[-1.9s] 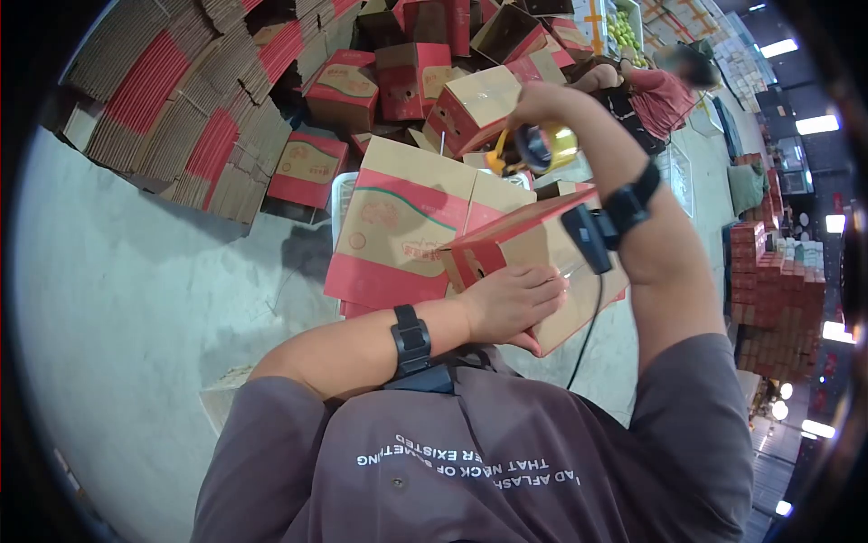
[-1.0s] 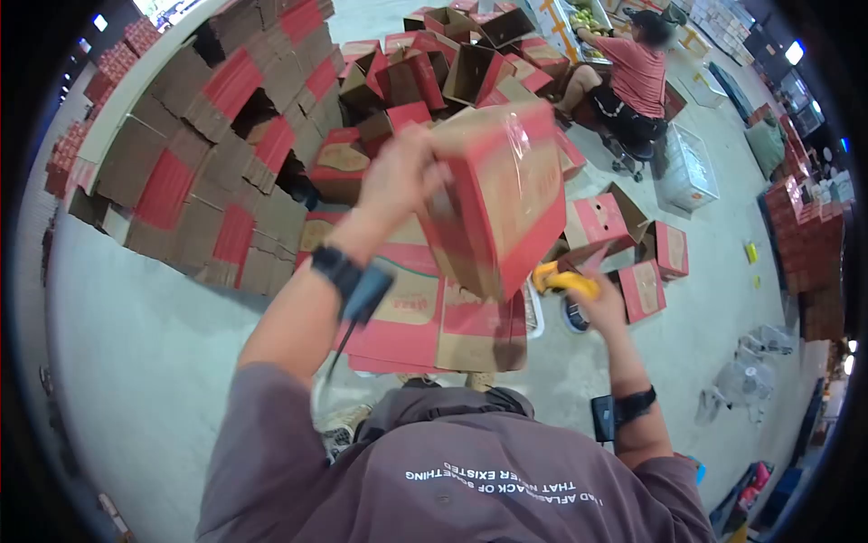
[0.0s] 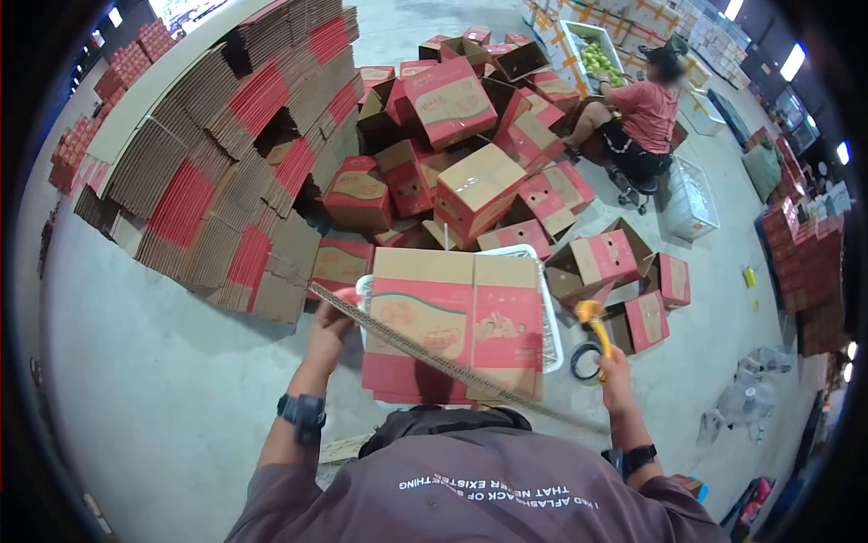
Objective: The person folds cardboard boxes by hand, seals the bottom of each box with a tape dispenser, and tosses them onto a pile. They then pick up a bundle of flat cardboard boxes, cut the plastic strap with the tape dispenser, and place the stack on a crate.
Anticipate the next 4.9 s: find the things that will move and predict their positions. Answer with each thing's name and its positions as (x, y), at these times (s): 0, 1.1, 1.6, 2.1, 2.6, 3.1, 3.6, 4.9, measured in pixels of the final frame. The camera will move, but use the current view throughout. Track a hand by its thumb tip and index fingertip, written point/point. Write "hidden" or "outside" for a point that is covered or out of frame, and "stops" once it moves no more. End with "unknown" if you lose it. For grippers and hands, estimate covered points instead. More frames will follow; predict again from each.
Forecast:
yellow tape dispenser: (591, 342) (491, 255) (591, 261) (527, 287) (544, 288) (509, 336) (366, 285) (610, 288)
red and brown cardboard box: (454, 364) (522, 347) (494, 345) (481, 358) (483, 337) (471, 353) (448, 362) (510, 363)
left hand: (354, 318)/(353, 292) (519, 369)/(526, 348) (600, 380)/(629, 340) (474, 431)/(488, 420) (421, 288)/(421, 276) (459, 375)/(452, 327) (466, 404)/(464, 342) (440, 427)/(448, 386)
right hand: (598, 359)/(603, 346) (515, 265)/(511, 229) (605, 277)/(598, 263) (553, 292)/(535, 272) (574, 293)/(561, 264) (535, 357)/(536, 311) (345, 288)/(358, 266) (598, 288)/(607, 266)

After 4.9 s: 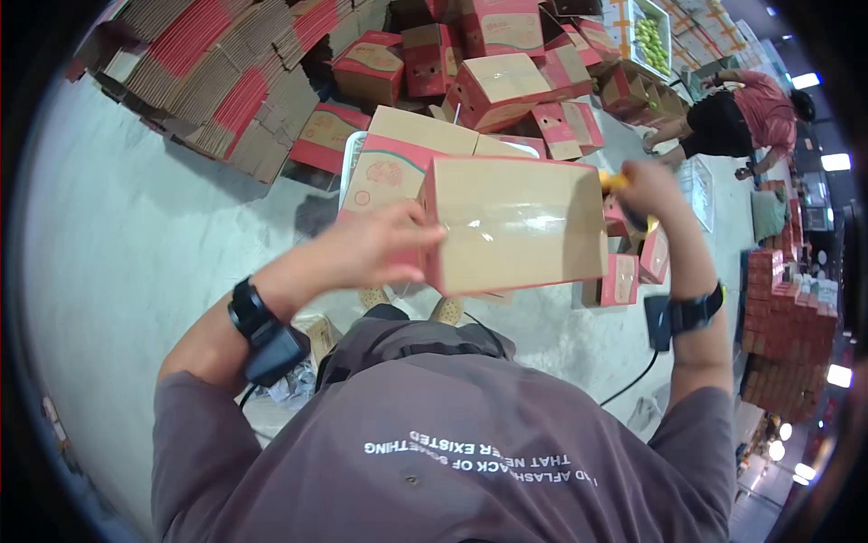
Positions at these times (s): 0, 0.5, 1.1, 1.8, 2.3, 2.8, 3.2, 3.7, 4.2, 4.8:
yellow tape dispenser: (624, 194) (492, 154) (562, 245) (540, 264) (561, 262) (549, 168) (499, 129) (609, 157) (537, 170) (637, 125)
red and brown cardboard box: (513, 224) (522, 257) (528, 144) (338, 120) stops
red and brown cardboard box: (407, 163) (407, 163) (407, 163) (448, 196) (434, 206) (466, 188) (533, 227) (511, 212) (500, 231) (492, 202)
left hand: (423, 270)/(443, 223) (481, 306)/(511, 257) (516, 183)/(533, 141) (371, 213)/(359, 190) (332, 110)/(332, 91) (347, 110)/(334, 91) (498, 219)/(507, 199) (612, 285)/(650, 254) (459, 292)/(475, 279) (465, 142)/(459, 117)
right hand: (614, 187)/(625, 174) (469, 131)/(482, 122) (569, 253)/(583, 235) (555, 270)/(545, 263) (586, 283)/(591, 253) (555, 201)/(565, 164) (519, 162)/(523, 115) (640, 162)/(625, 156) (564, 171)/(549, 149) (646, 184)/(665, 137)

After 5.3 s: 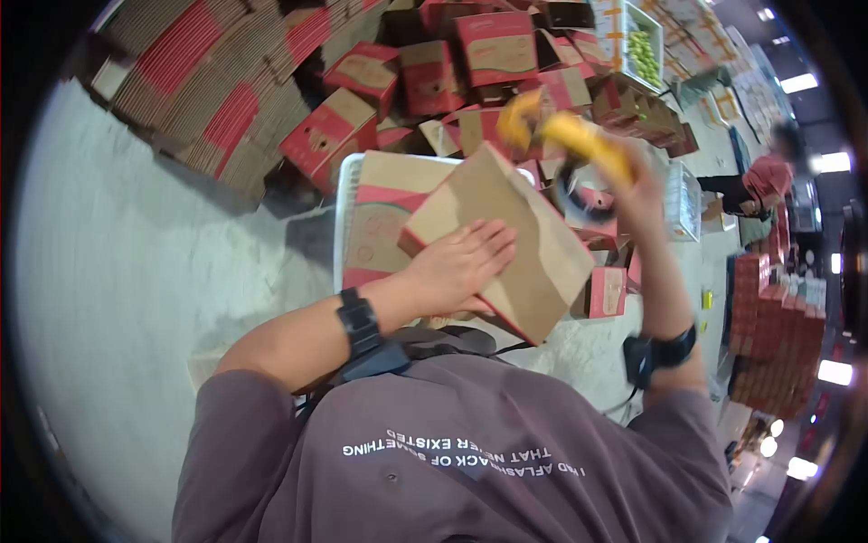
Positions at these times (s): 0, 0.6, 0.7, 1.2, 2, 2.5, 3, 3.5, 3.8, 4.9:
yellow tape dispenser: (570, 156) (463, 155) (474, 178) (564, 327) (491, 168) (611, 350) (583, 254) (544, 283) (535, 277) (574, 285)
red and brown cardboard box: (499, 244) (523, 254) (519, 251) (484, 220) (523, 274) (539, 253) (385, 119) stops
red and brown cardboard box: (393, 217) (393, 217) (393, 217) (393, 217) (393, 217) (393, 217) (393, 217) (441, 234) (446, 236) (538, 269)
left hand: (486, 312)/(511, 245) (483, 303)/(505, 245) (480, 303)/(499, 258) (490, 305)/(510, 267) (496, 326)/(526, 288) (508, 326)/(539, 287) (460, 142)/(454, 110) (377, 237)/(357, 219) (396, 236)/(374, 218) (431, 173)/(407, 145)
right hand: (585, 161)/(590, 135) (440, 147)/(450, 124) (483, 180)/(484, 146) (556, 334)/(560, 307) (472, 155)/(485, 145) (600, 333)/(608, 319) (587, 272)/(582, 270) (547, 291)/(541, 288) (542, 285)/(534, 282) (588, 323)/(588, 267)

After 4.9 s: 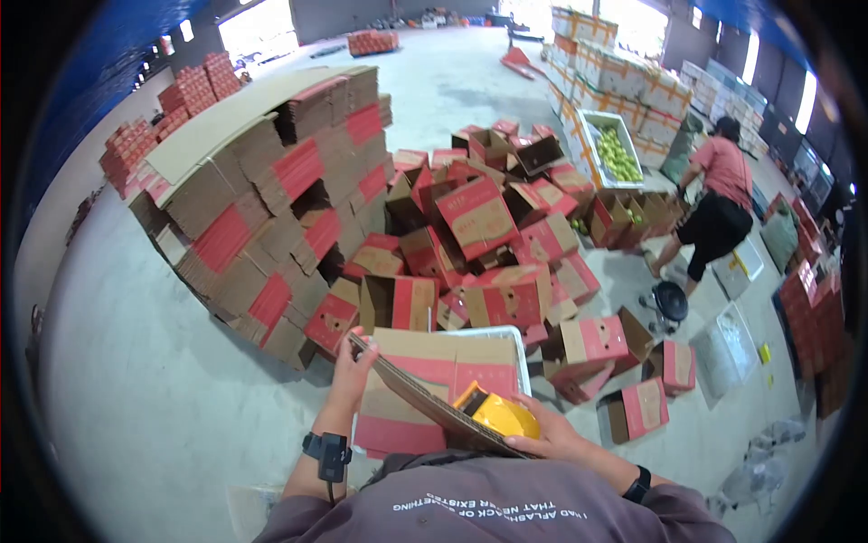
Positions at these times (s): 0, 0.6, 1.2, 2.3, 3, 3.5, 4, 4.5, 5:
yellow tape dispenser: (496, 414) (517, 329) (525, 301) (477, 338) (435, 377) (338, 360) (383, 385) (518, 430) (515, 299)
red and brown cardboard box: (441, 405) (463, 383) (447, 394) (436, 394) (435, 401) (437, 404) (455, 396) (454, 386) (481, 394)
left hand: (372, 348)/(361, 330) (385, 375)/(378, 355) (461, 427)/(477, 411) (385, 369)/(375, 342) (409, 444)/(411, 398) (411, 441)/(407, 395) (403, 441)/(400, 412) (413, 434)/(412, 404) (398, 455)/(407, 429)
right hand: (509, 443)/(517, 397) (501, 355)/(513, 323) (535, 298)/(536, 289) (496, 341)/(490, 329) (455, 394)/(456, 355) (318, 359)/(329, 345) (395, 392)/(392, 360) (511, 440)/(512, 419) (508, 298)/(523, 280)

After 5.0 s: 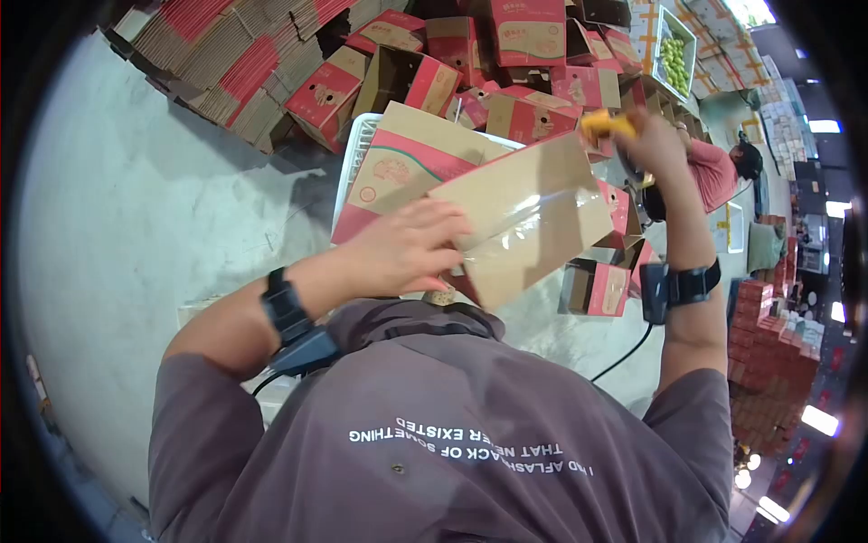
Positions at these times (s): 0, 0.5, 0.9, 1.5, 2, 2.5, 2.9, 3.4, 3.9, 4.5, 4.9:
yellow tape dispenser: (617, 136) (485, 139) (573, 301) (559, 240) (528, 249) (588, 248) (557, 245) (593, 156) (564, 120) (648, 107) (559, 163)
red and brown cardboard box: (518, 220) (530, 239) (538, 219) (448, 28) stops
red and brown cardboard box: (407, 170) (407, 170) (407, 170) (452, 200) (450, 201) (455, 227) (471, 217) (499, 186) (493, 220) (493, 208) (494, 225)
left hand: (439, 289)/(466, 254) (475, 272)/(501, 234) (483, 273)/(520, 241) (392, 168)/(382, 152) (389, 196)/(376, 181) (357, 161)/(360, 142) (412, 102)/(375, 78) (408, 152)/(391, 112) (491, 278)/(492, 260) (523, 282)/(560, 254) (409, 248)/(409, 255)
right hand: (615, 131)/(630, 121) (457, 129)/(467, 113) (574, 304)/(584, 292) (563, 256)/(555, 252) (527, 261)/(527, 260) (592, 262)/(589, 257) (568, 289)/(582, 227) (591, 179)/(603, 151) (581, 120)/(583, 100) (666, 127)/(656, 112) (580, 175)/(566, 154)

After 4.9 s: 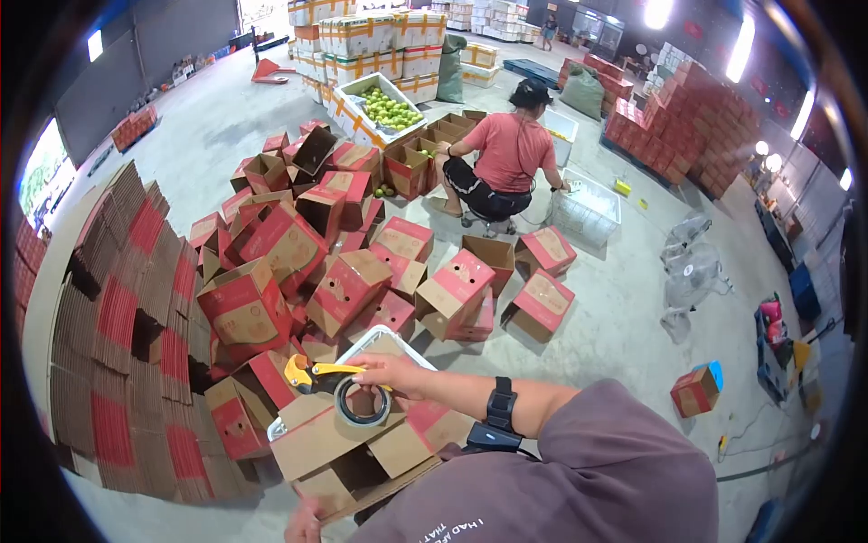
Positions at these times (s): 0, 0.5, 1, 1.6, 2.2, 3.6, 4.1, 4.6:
yellow tape dispenser: (342, 387) (322, 360) (348, 396) (267, 434) (461, 413) (296, 398) (432, 397) (432, 379)
red and brown cardboard box: (366, 448) (354, 421) (353, 418) (365, 422) (362, 412) (399, 403) (360, 365) (278, 304)
red and brown cardboard box: (431, 421) (431, 421) (431, 421) (431, 421) (431, 421) (431, 421) (431, 421) (349, 376)
left hand: (325, 522)/(340, 515) (293, 417)/(282, 397) (370, 472)/(335, 433) (369, 473)/(333, 438) (364, 471)/(340, 450) (390, 476)/(366, 444) (363, 441)/(342, 409) (335, 440)/(325, 442)
right hand: (355, 380)/(342, 370) (348, 376)/(336, 326) (367, 407)/(355, 369) (255, 445)/(252, 424) (487, 418)/(462, 397) (273, 397)/(283, 378) (431, 403)/(423, 378) (443, 387)/(440, 383)

